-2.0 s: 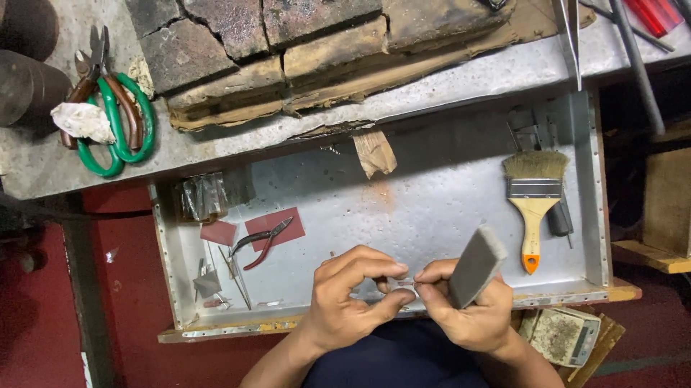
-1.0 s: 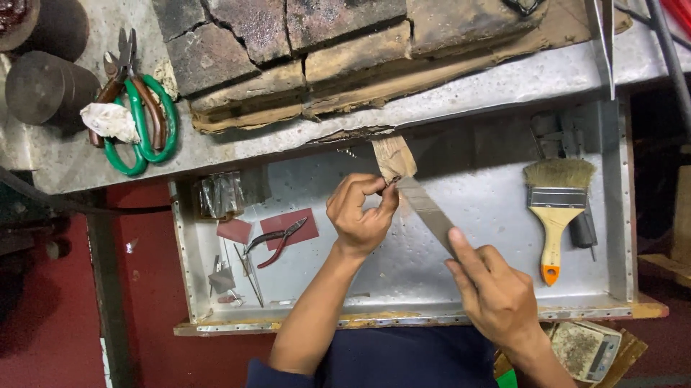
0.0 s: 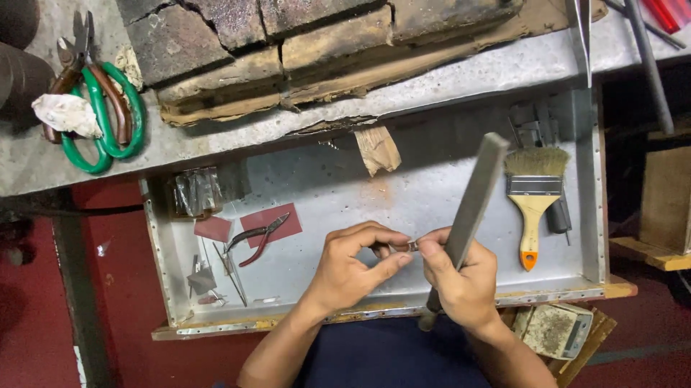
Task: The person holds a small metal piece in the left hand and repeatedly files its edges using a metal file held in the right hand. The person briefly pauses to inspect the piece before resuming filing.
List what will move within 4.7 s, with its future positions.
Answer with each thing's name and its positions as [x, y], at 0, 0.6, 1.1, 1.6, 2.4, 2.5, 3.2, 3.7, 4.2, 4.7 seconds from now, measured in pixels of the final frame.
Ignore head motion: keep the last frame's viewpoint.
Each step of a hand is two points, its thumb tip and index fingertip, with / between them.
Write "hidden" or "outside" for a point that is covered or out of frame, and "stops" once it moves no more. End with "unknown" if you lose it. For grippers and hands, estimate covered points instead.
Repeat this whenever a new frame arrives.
flat metal file: [465, 221] [443, 223] [415, 238] [421, 249] [417, 241] [416, 227] [420, 243] [415, 215] [415, 221] [420, 242]
small metal piece: [411, 246] [393, 188] [390, 176] [390, 174] stops
left hand: [411, 259]/[406, 242] [392, 189]/[384, 198] [390, 180]/[380, 192] [387, 176]/[372, 196] stops
right hand: [426, 245]/[422, 252] [437, 254]/[435, 208] [419, 261]/[420, 216] [424, 274]/[426, 229] [419, 267]/[423, 226] [418, 255]/[423, 215] [412, 269]/[426, 224] [408, 246]/[421, 202] [410, 249]/[418, 205] [415, 266]/[424, 223]

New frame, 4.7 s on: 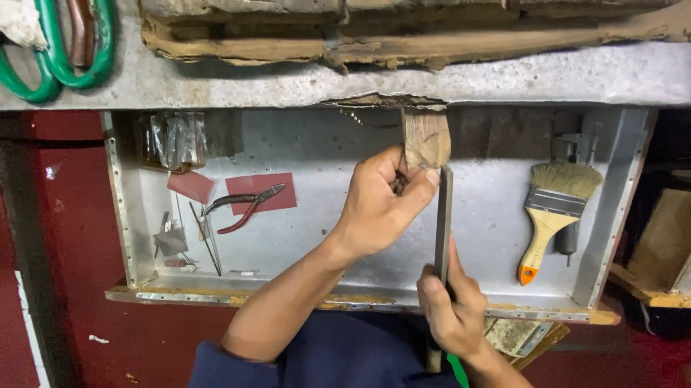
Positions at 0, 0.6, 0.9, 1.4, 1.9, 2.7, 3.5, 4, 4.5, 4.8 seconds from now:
flat metal file: [442, 253] [440, 218] [442, 218] [448, 213] [501, 242] [449, 241] [442, 218] stops
small metal piece: [435, 169] [436, 170] [436, 170] [439, 173] [429, 251] [436, 180] [435, 171] stops
left hand: [433, 174]/[407, 190] [431, 173]/[407, 189] [431, 173]/[408, 190] [434, 170]/[420, 188] [430, 252]/[421, 264] [433, 178]/[406, 197] [430, 171]/[415, 193] stops
right hand: [430, 279]/[450, 233] [427, 254]/[449, 206] [428, 251]/[450, 201] [441, 242]/[452, 195] [462, 279]/[467, 225] [449, 270]/[459, 219] [446, 244]/[445, 190] stops

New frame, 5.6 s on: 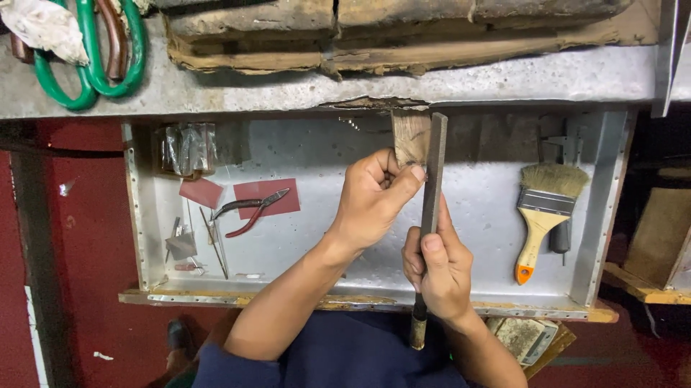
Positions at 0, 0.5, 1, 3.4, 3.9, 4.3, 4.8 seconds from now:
flat metal file: [430, 216] [429, 219] [429, 225] hidden [465, 239] stops
small metal piece: [421, 167] [420, 167] [416, 170] [366, 183] [368, 178] [367, 180] [373, 178]
left hand: [420, 166]/[405, 187] [418, 168]/[405, 183] [416, 170]/[400, 185] [365, 187]/[360, 189] [369, 184]/[362, 189] stops

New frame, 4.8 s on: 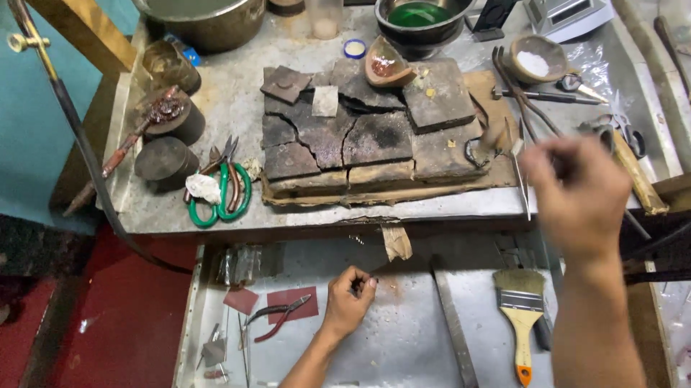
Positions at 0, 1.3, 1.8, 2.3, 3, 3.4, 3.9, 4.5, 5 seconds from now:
flat metal file: [455, 334] [455, 334] [455, 334] [455, 334] [455, 334] [455, 334] [455, 334] [454, 328] [426, 316]
small metal piece: [373, 278] [320, 296] [325, 278] [318, 278] [218, 288] [187, 299] [166, 314] [400, 275] [401, 265]
wood-handled pin vise: [501, 138] [344, 309] [344, 314] [342, 311] [241, 328] [208, 339] [163, 376] hidden hidden
thin steel graver blade: hidden hidden hidden hidden [459, 250] [368, 295] hidden hidden hidden
left hand: [373, 281]/[368, 286] [321, 298]/[326, 296] [325, 286]/[336, 289] [317, 286]/[327, 286] [215, 299]/[226, 296] [190, 315]/[195, 306] [171, 324]/[183, 315] [395, 274]/[393, 286] [399, 265]/[393, 278]
right hand: [521, 153]/[528, 155] [356, 305]/[368, 317] [347, 321]/[364, 317] [350, 323]/[346, 304] [478, 256]/[480, 259] [375, 299]/[375, 298] [328, 351]/[320, 341] [449, 351]/[460, 319] [428, 351]/[432, 312]

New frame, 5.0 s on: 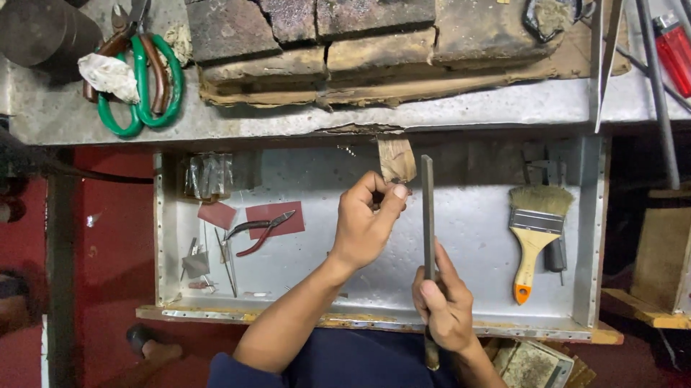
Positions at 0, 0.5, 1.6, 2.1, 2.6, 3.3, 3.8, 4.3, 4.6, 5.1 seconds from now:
flat metal file: [429, 246] [410, 233] [407, 230] [407, 214] [419, 216] [409, 242] [408, 213] [408, 217] [408, 209] [419, 213]
right hand: [427, 283]/[437, 241] [416, 279]/[428, 239] [418, 281]/[430, 243] [416, 271]/[427, 232] [424, 265]/[434, 227] [421, 283]/[433, 244] [419, 263]/[432, 226] [419, 265]/[431, 226] [417, 256]/[429, 218] [427, 255]/[436, 214]

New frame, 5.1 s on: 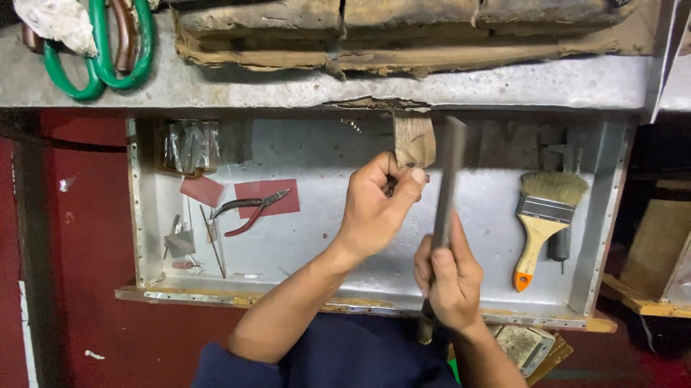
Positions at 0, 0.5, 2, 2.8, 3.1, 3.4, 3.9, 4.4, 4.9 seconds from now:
flat metal file: [444, 216] [431, 250] [432, 225] [438, 211] [479, 235] [464, 241] [433, 248] stops
right hand: [439, 253]/[452, 208] [433, 279]/[439, 232] [428, 263]/[441, 220] [437, 248]/[445, 200] [474, 262]/[466, 216] [466, 268]/[445, 228] [440, 272]/[433, 221] [439, 275]/[434, 226] [438, 275]/[435, 227]

